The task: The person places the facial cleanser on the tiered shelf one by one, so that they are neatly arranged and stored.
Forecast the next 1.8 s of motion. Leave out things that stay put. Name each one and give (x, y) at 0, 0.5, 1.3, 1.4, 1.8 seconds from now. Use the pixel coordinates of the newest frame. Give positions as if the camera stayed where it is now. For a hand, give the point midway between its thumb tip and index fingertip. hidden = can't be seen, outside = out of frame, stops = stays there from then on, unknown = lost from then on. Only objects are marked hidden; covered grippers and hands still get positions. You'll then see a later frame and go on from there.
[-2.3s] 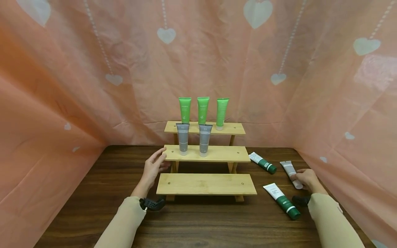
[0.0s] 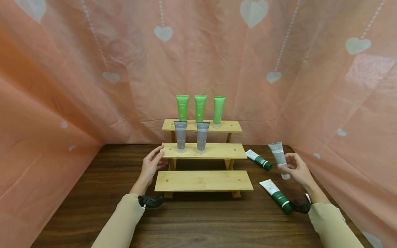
gray cleanser tube: (280, 160) (274, 156) (256, 151) (254, 151) (243, 147)
right hand: (285, 161) (275, 155) (260, 151) (258, 149) (249, 144)

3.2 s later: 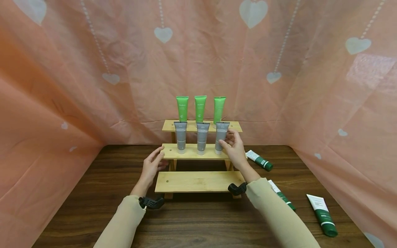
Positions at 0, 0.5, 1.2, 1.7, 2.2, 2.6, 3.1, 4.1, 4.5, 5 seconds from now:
white and dark green tube: (280, 195) (280, 195) (280, 195) (280, 195) (280, 195) (277, 196) (276, 195) (272, 188) (270, 179) (261, 169)
right hand: (226, 135) (235, 146) (254, 159) (271, 170) (284, 182) (284, 190) (281, 193) (276, 184) (273, 175) (267, 167)

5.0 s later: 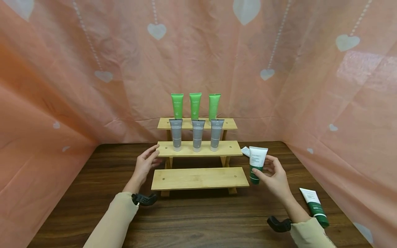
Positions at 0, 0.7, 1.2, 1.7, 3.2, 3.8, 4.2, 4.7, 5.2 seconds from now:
white and dark green tube: (256, 165) (217, 164) (192, 164) (181, 167) stops
right hand: (261, 163) (223, 161) (198, 161) (187, 164) (237, 173) (269, 182) (295, 189) (320, 193) (326, 198)

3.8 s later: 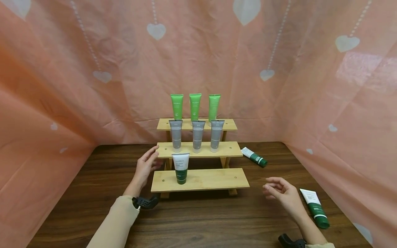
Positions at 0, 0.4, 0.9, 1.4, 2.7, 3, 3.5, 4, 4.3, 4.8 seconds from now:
white and dark green tube: (315, 208) (315, 208) (315, 208) (313, 207) (307, 194) (304, 188) (292, 185) (276, 177) (263, 174) (236, 169)
right hand: (269, 183) (295, 189) (320, 193) (326, 198) (311, 191) (308, 188) (297, 184) (282, 177) (269, 174) (241, 168)

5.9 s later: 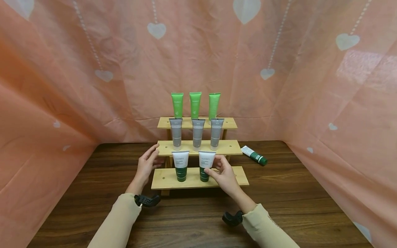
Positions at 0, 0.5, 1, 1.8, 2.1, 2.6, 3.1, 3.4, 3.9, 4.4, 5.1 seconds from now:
white and dark green tube: (254, 155) (254, 155) (254, 155) (254, 155) (250, 153) (248, 153) (248, 153) (250, 157) (254, 164) (257, 167) (257, 166)
right hand: (211, 164) (218, 167) (240, 163) (256, 150) (254, 151) (251, 151) (251, 157) (254, 159) (257, 166) stops

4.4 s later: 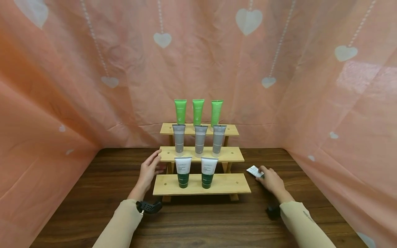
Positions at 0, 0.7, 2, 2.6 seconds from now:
white and dark green tube: (259, 174) (259, 173) (249, 169) hidden
right hand: (261, 176) (260, 174) (253, 166) unknown

